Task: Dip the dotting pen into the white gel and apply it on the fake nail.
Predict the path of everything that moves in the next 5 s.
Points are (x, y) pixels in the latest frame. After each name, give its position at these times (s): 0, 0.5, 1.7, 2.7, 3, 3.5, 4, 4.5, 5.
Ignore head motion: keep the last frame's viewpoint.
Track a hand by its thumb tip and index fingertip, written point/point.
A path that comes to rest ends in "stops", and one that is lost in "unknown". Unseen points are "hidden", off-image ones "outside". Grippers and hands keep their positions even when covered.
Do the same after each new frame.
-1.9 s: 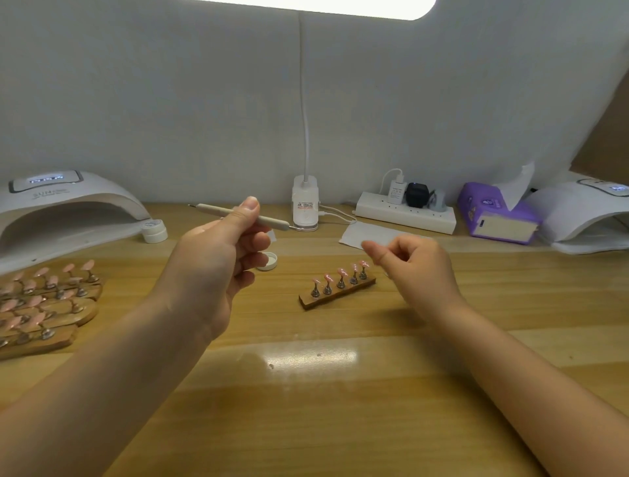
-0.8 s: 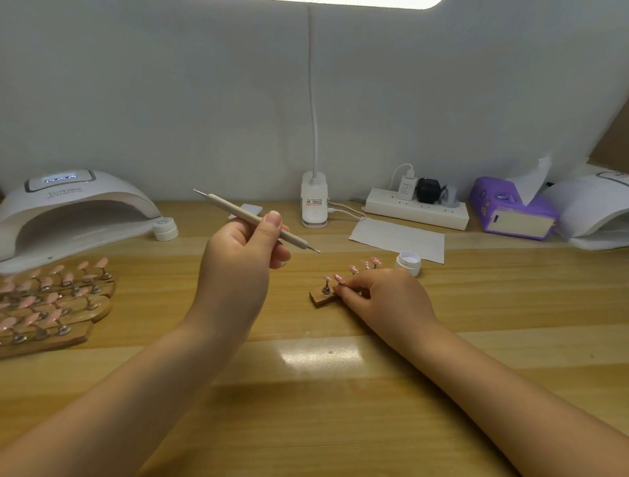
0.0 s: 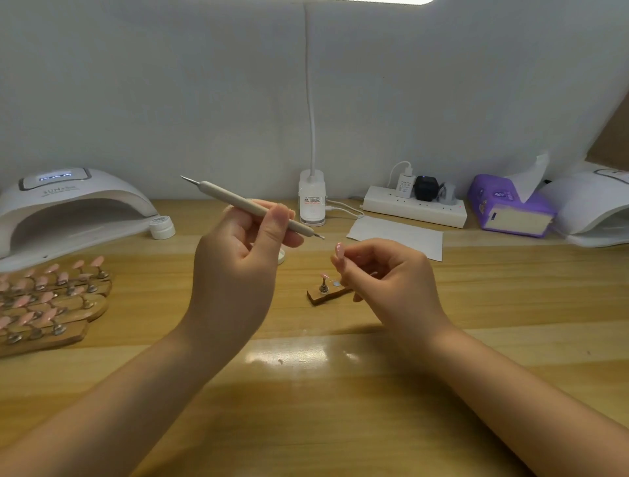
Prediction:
white dotting pen: (255, 208) (250, 238) (263, 243) (261, 236) (264, 237) (265, 238) (247, 220) (263, 229) (264, 230)
left hand: (278, 201)/(293, 211) (299, 222)/(294, 223) (310, 237)/(310, 244) (310, 227)/(305, 235) (312, 232)/(307, 240) (314, 231)/(308, 240) (301, 207)/(298, 218) (314, 226)/(304, 234) (314, 227)/(304, 236)
right hand: (335, 258)/(331, 258) (330, 270)/(326, 265) (328, 269)/(324, 260) stops

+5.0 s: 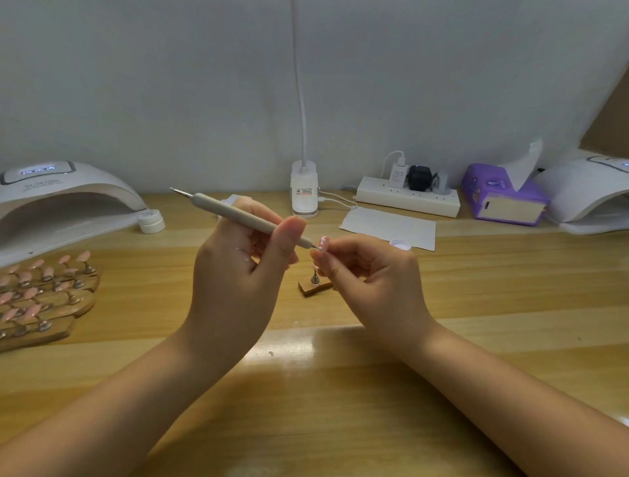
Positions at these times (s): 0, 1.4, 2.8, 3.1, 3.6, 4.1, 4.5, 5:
white dotting pen: (249, 219) (239, 236) (251, 256) (251, 256) (247, 246) (250, 209) (262, 216) (264, 218)
pink fake nail on metal stand: (324, 245) (335, 255) (329, 267) stops
small open jar of white gel: (399, 248) (399, 248) (399, 248) (399, 248) (396, 229) (322, 253) (316, 255) (316, 257)
left hand: (300, 216)/(290, 225) (272, 224)/(274, 228) (277, 244)/(279, 249) (276, 244)/(280, 248) (277, 235)/(281, 240) (293, 210)/(290, 223) (302, 224)/(299, 233) (305, 227)/(302, 236)
right hand: (318, 255)/(313, 246) (330, 256)/(330, 260) (370, 220)/(374, 230) (385, 265)/(412, 222) (384, 236)/(408, 202) (313, 277)/(327, 218) (307, 281)/(322, 225) (308, 281)/(322, 228)

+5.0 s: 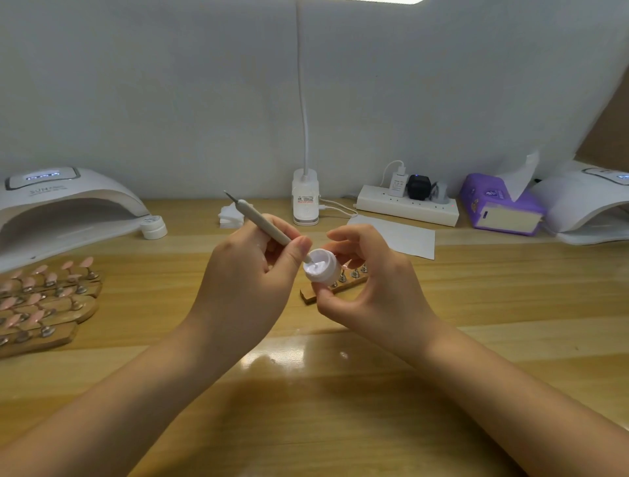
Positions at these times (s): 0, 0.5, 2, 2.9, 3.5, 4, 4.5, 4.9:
white dotting pen: (269, 227) (247, 216) (240, 250) (234, 260) (236, 260) (237, 260) (231, 223) (250, 234)
pink fake nail on metal stand: (317, 283) (317, 283) (317, 283) (317, 283) (315, 282) (319, 285) (325, 262) (325, 261)
small open jar of white gel: (320, 267) (321, 264) (396, 260) stops
left hand: (309, 236)/(306, 245) (284, 206)/(288, 225) (260, 232)/(269, 246) (251, 239)/(256, 250) (252, 241)/(260, 251) (254, 241)/(265, 253) (261, 209)/(271, 222) (291, 227)/(302, 234)
right hand: (311, 290)/(325, 237) (310, 288)/(328, 234) (388, 265)/(408, 230) (319, 286)/(314, 278) (315, 282)/(306, 274) (319, 290)/(315, 291) (318, 273)/(318, 269) (321, 269)/(319, 267)

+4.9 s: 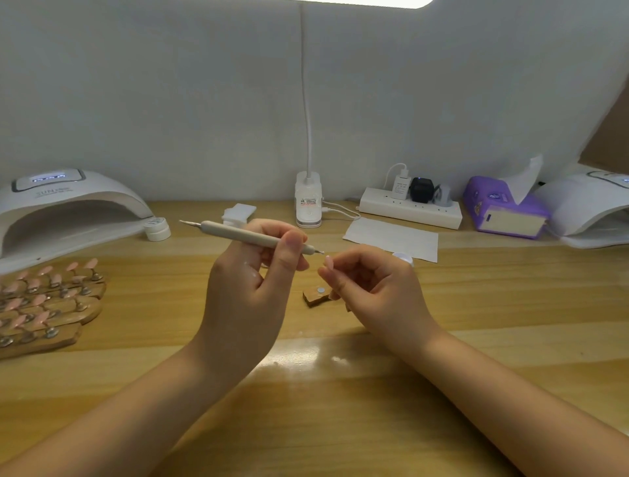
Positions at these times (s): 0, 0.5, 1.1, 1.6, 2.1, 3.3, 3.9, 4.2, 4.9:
white dotting pen: (254, 237) (259, 244) (261, 246) (256, 243) (237, 254) (258, 273) (233, 252) (212, 226) (202, 243)
pink fake nail on metal stand: (328, 264) (328, 263) (327, 263) (327, 262) (323, 274) (317, 280) (323, 270) (327, 242) (325, 237)
left hand: (295, 230)/(305, 236) (303, 236)/(311, 243) (304, 238)/(311, 245) (297, 233)/(305, 240) (286, 244)/(288, 252) (304, 267)/(306, 273) (287, 241)/(294, 244) (285, 210)/(291, 217) (280, 218)/(296, 218)
right hand: (324, 272)/(322, 269) (324, 270)/(320, 266) (323, 273)/(319, 266) (324, 272)/(320, 267) (319, 282)/(319, 281) (314, 291)/(314, 282) (319, 279)/(317, 274) (318, 254)/(318, 247) (317, 251)/(317, 241)

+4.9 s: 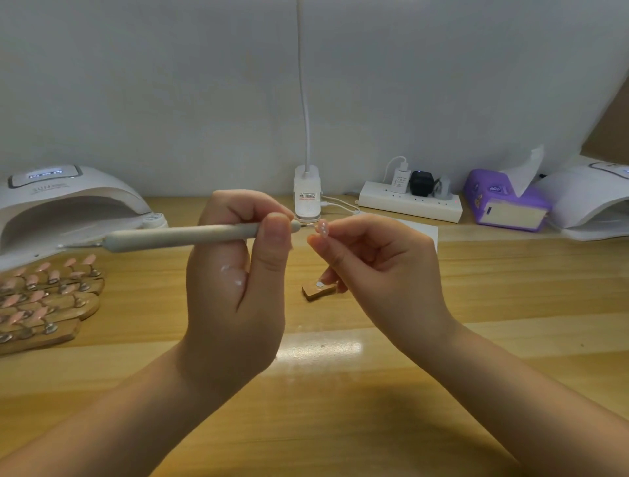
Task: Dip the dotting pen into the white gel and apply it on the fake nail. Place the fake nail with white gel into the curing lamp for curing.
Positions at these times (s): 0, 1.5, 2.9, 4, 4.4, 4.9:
white dotting pen: (197, 235) (262, 269) (277, 280) (240, 261) (346, 212) (492, 227)
wooden strip with five fake nails: (326, 288) (326, 288) (337, 285) (356, 251) (518, 206) outside
pink fake nail on metal stand: hidden (335, 267) (330, 276) (345, 238) (500, 190) hidden
pink fake nail on metal stand: (322, 229) (311, 282) (309, 284) (331, 232) (490, 185) hidden
left hand: (276, 210)/(292, 209) (294, 261)/(298, 253) (293, 265)/(307, 253) (259, 241)/(269, 228) (368, 209)/(384, 205) (511, 226)/(526, 223)
right hand: (315, 244)/(315, 234) (310, 276)/(313, 284) (360, 274)/(366, 260) (380, 268)/(390, 262) (530, 222)/(550, 230) outside

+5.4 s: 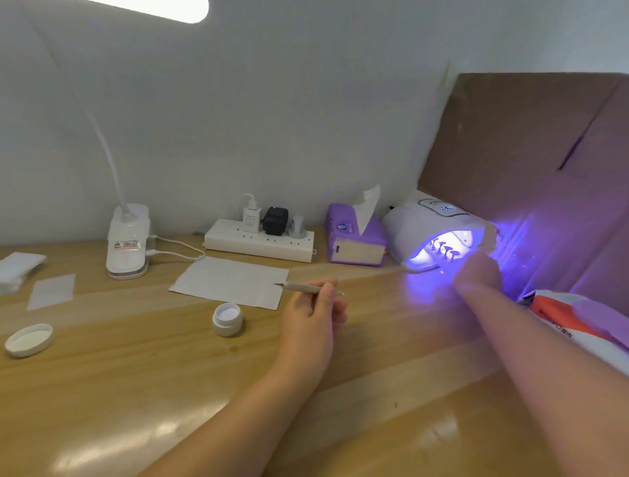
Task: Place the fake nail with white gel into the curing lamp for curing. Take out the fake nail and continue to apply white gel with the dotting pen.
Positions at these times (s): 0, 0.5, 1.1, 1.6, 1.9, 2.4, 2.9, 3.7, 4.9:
white dotting pen: (308, 288) (296, 291) (296, 288) (307, 289) (320, 290) (129, 288) outside outside outside
wooden strip with five fake nails: (447, 260) (441, 253) (434, 253) (434, 253) (434, 253) (434, 253) hidden hidden hidden
left hand: (328, 282)/(340, 284) (315, 282)/(329, 280) (314, 279)/(329, 278) (324, 281)/(337, 283) (333, 285)/(346, 287) (167, 280)/(187, 273) outside outside outside
right hand: (452, 264)/(465, 268) (430, 251)/(443, 258) (431, 217)/(436, 209) (441, 216)/(436, 205) (432, 202)/(444, 208) (285, 227)/(296, 261) outside outside outside

